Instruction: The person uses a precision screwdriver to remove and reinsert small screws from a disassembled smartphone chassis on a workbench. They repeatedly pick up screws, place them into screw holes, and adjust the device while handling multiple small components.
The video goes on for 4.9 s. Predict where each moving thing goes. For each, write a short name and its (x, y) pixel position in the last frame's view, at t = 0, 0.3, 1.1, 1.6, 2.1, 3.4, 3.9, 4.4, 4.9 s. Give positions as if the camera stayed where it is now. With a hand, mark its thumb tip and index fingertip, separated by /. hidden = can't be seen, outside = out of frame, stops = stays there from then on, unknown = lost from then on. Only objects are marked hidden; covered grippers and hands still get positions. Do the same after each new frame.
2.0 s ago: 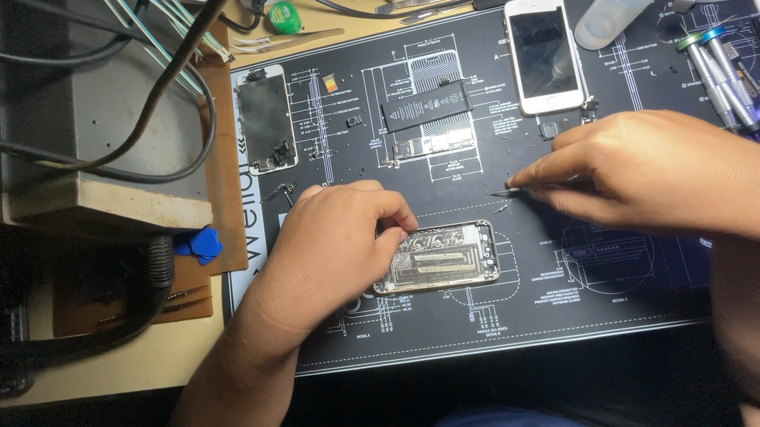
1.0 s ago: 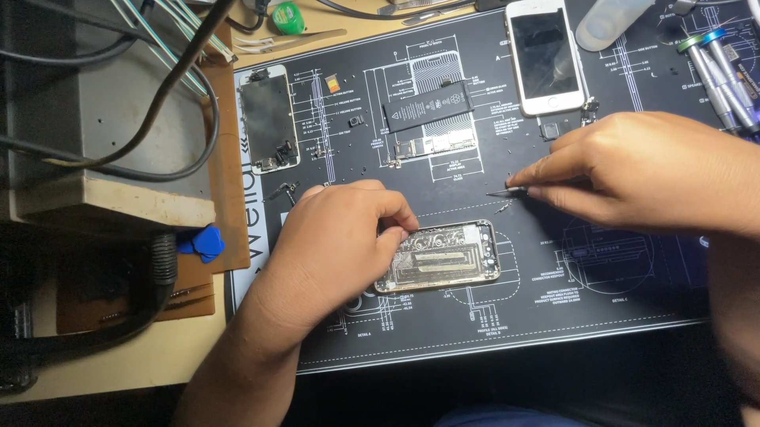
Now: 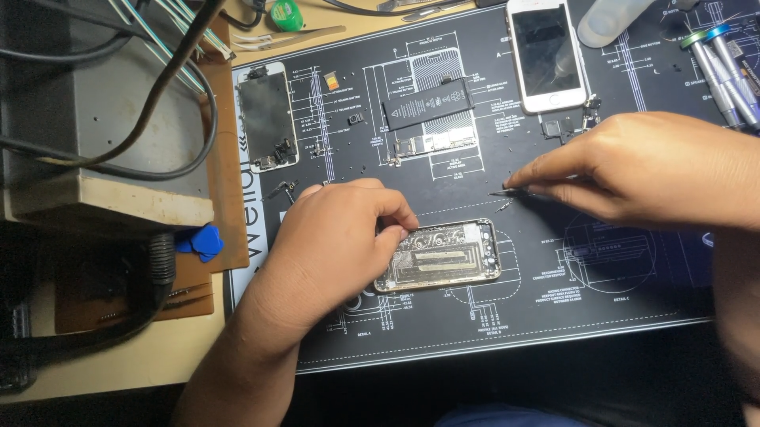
silver phone chassis: (436, 256) (436, 256) (437, 256) (436, 255) (433, 253) (407, 239) stops
thin metal tweezers: (522, 191) (521, 191) (517, 191) (515, 189) (513, 186) (421, 228) stops
left hand: (398, 228)/(411, 233) (400, 228)/(411, 233) (399, 228)/(412, 233) (398, 227)/(413, 232) (390, 228)/(403, 231) (364, 219)/(376, 221) stops
right hand: (548, 199)/(508, 188) (557, 192)/(513, 186) (545, 193)/(515, 185) (539, 196)/(515, 185) (553, 190)/(513, 183) (445, 240)/(409, 221) (440, 233)/(409, 214) stops

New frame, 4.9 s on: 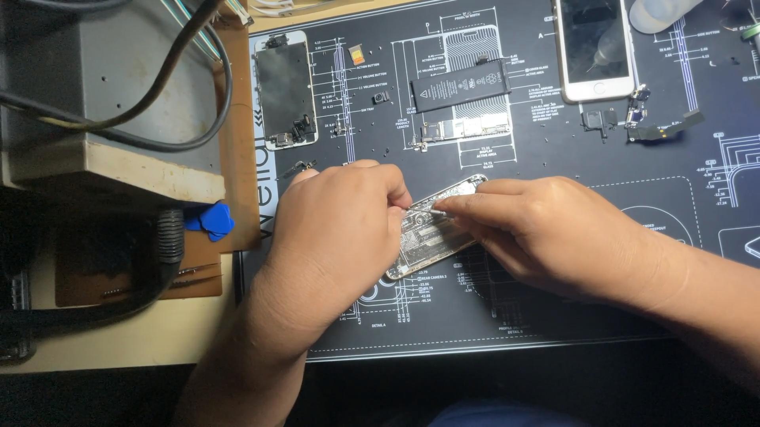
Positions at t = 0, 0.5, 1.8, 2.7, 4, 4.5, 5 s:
thin metal tweezers: (445, 213) (445, 212) (435, 189) (438, 189) (434, 199) (439, 201) (435, 207)
right hand: (471, 225)/(439, 204) (467, 225)/(439, 202) (465, 206)/(440, 180) (469, 208)/(441, 180) (467, 221)/(438, 190) (474, 218)/(444, 192) (472, 222)/(440, 200)

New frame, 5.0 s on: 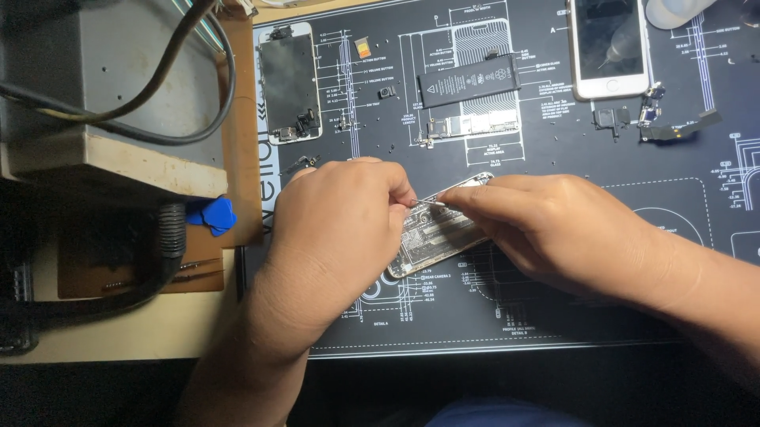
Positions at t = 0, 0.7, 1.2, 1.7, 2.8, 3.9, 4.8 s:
silver phone chassis: (436, 227) (435, 227) (436, 227) (436, 229) (418, 220) stops
thin metal tweezers: (441, 205) (440, 204) (440, 205) (443, 201) (421, 221) (415, 218) (421, 218)
left hand: (388, 206)/(408, 208) (388, 206)/(407, 210) (388, 209)/(406, 215) (382, 209)/(401, 213) (360, 215)/(370, 214) stops
right hand: (478, 221)/(446, 198) (479, 219)/(444, 198) (480, 217)/(445, 198) (478, 223)/(448, 193) (455, 246)/(431, 217) (448, 241)/(424, 213) (462, 240)/(431, 217)

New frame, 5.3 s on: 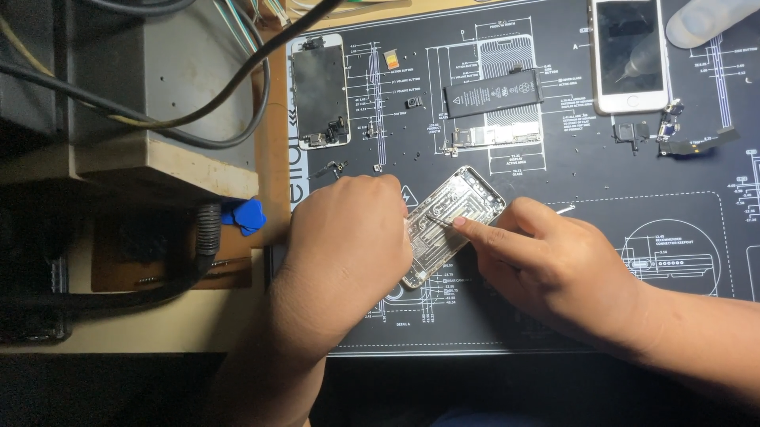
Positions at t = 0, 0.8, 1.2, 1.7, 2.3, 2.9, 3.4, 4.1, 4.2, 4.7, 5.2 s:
thin metal tweezers: (449, 225) (448, 227) (448, 225) (448, 226) (447, 229) (445, 229) (445, 229) (446, 222) (438, 220) (432, 218) (432, 218)
right hand: (488, 246)/(461, 224) (493, 246)/(459, 226) (490, 245)/(460, 225) (490, 247)/(458, 225) (492, 245)/(457, 228) (489, 246)/(455, 229) (489, 247)/(455, 230) (468, 238)/(450, 216) (469, 232)/(444, 215) stops

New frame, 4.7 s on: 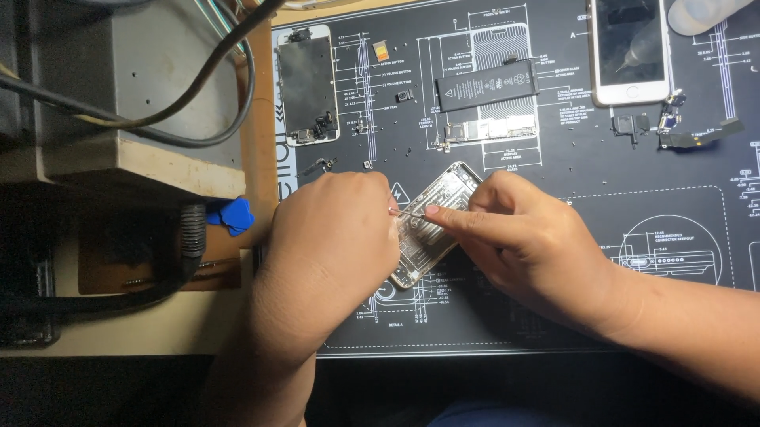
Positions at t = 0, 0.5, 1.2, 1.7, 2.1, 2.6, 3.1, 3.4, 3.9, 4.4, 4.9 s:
silver phone chassis: (432, 225) (432, 225) (433, 225) (437, 222) (437, 222) (437, 222) (436, 222) (437, 222) (436, 231) (434, 246) (428, 266)
thin metal tweezers: (423, 217) (423, 218) (441, 221) (448, 225) (443, 223) (440, 224) (438, 225) (438, 224) (436, 240) (429, 256) (424, 269)
left hand: (380, 216)/(385, 219) (381, 218)/(387, 219) (380, 220)/(383, 221) (377, 216)/(377, 222) (383, 216)/(376, 222) (376, 220)/(375, 222) (374, 222)/(376, 222) (380, 222)/(376, 222) (393, 228)/(388, 224) (391, 242)/(390, 239) (378, 258)/(389, 261)
right hand: (457, 229)/(432, 214) (458, 229)/(432, 216) (464, 238)/(449, 212) (470, 239)/(457, 219) (463, 241)/(454, 219) (461, 240)/(451, 222) (460, 240)/(450, 222) (458, 240)/(449, 222) (456, 256)/(451, 233) (460, 276)/(448, 259) (455, 292)/(451, 289)

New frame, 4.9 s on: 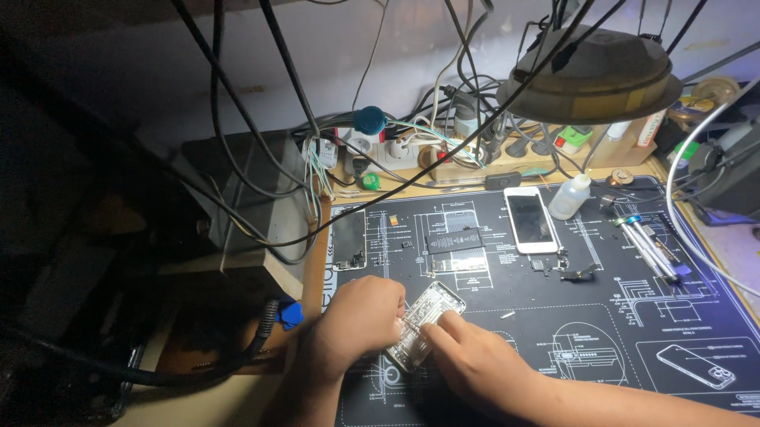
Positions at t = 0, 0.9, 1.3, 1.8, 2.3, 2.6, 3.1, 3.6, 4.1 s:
silver phone chassis: (420, 326) (423, 302) (423, 298) (424, 298) (427, 308) (431, 310) (433, 304) (436, 294) (439, 296)
thin metal tweezers: (418, 330) (424, 308) (420, 304) (419, 303) (476, 274) (545, 263) (530, 261) (524, 251) (462, 284)
left hand: (386, 319)/(394, 322) (387, 295)/(397, 299) (389, 288)/(396, 294) (388, 294)/(395, 294) (386, 292)/(397, 296) (395, 288)/(407, 294) (402, 278)/(406, 288) (408, 271)/(411, 277) (412, 280)/(420, 279)
right hand: (440, 348)/(437, 344) (435, 318)/(436, 312) (444, 317)/(440, 315) (447, 316)/(436, 314) (491, 285)/(477, 264) (552, 274)/(538, 267) (541, 272)/(526, 263) (534, 264)/(516, 251) (480, 294)/(464, 285)

